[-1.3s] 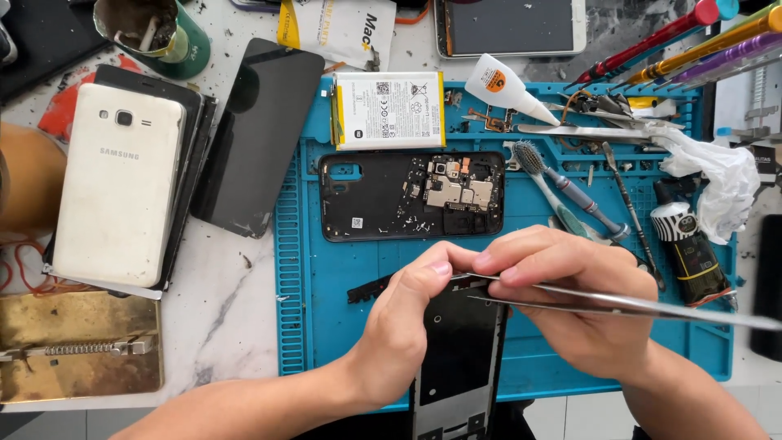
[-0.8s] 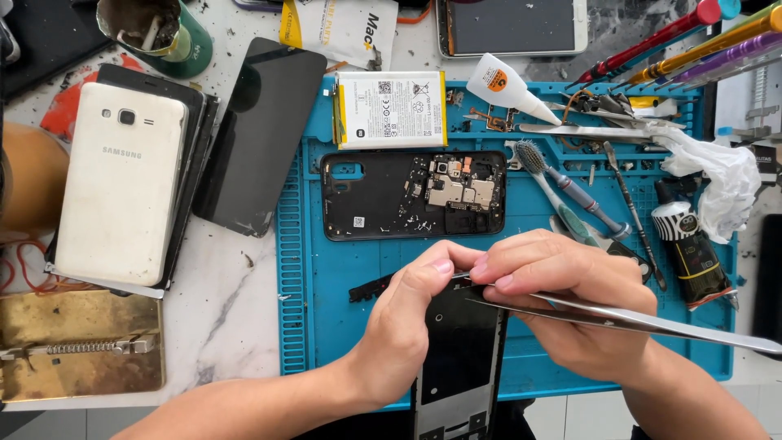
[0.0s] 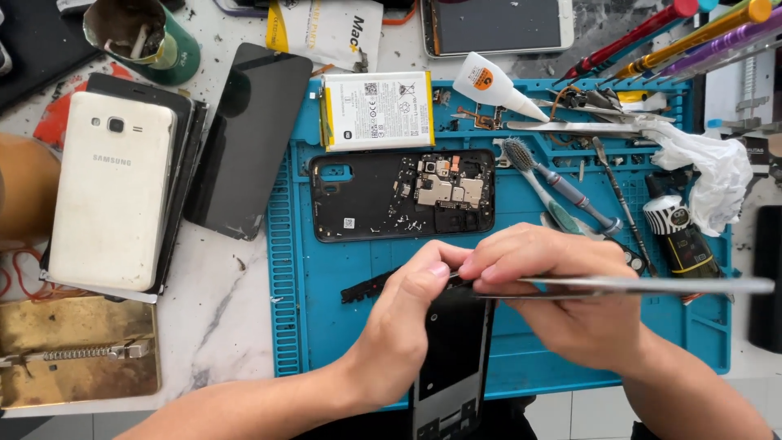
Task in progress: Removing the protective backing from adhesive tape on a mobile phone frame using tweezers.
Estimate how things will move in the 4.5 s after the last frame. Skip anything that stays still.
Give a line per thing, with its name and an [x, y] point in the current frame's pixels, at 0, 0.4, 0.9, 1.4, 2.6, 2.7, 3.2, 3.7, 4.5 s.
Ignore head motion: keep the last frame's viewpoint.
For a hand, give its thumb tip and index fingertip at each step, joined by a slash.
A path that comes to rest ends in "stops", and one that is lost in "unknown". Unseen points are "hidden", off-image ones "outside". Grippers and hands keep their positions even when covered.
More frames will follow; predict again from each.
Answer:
long metal tweezers: [611, 287] [606, 303] [603, 305] [614, 291] [583, 360] [602, 300] [568, 333] [569, 334] [556, 364]
left hand: [439, 262]/[488, 276] [430, 255]/[478, 278] [430, 255]/[482, 276] [433, 259]/[485, 277] [436, 261]/[474, 269] [431, 255]/[477, 275] [425, 254]/[478, 268] [425, 256]/[477, 268] [449, 269]/[484, 276]
right hand: [489, 283]/[485, 282] [485, 289]/[479, 286] [483, 287]/[477, 284] [489, 286]/[486, 282] [471, 303]/[458, 289] [479, 284]/[470, 281] [470, 293]/[480, 290] [472, 296]/[477, 291] [466, 306]/[469, 305]

